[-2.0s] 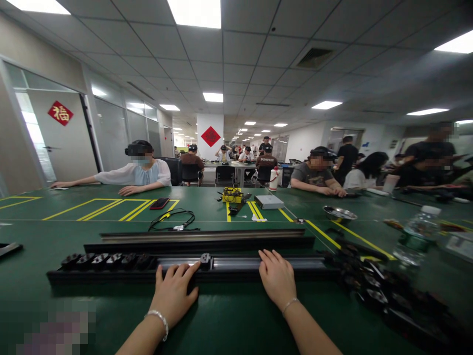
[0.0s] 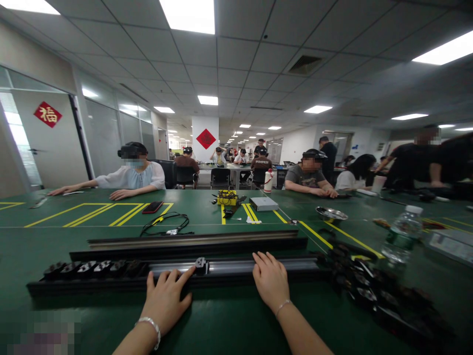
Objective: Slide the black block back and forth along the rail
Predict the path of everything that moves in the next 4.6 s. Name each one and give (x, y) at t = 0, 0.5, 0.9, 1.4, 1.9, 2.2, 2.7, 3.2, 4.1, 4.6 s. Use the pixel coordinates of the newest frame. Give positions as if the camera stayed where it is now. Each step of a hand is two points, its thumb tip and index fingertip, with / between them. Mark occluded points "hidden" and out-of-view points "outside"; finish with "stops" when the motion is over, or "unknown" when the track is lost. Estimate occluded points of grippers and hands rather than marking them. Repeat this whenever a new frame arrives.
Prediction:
left hand: (186, 293)/(194, 266) (187, 293)/(194, 267) (191, 294)/(197, 268) (193, 295)/(199, 267) (195, 295)/(199, 268) (199, 293)/(199, 267) stops

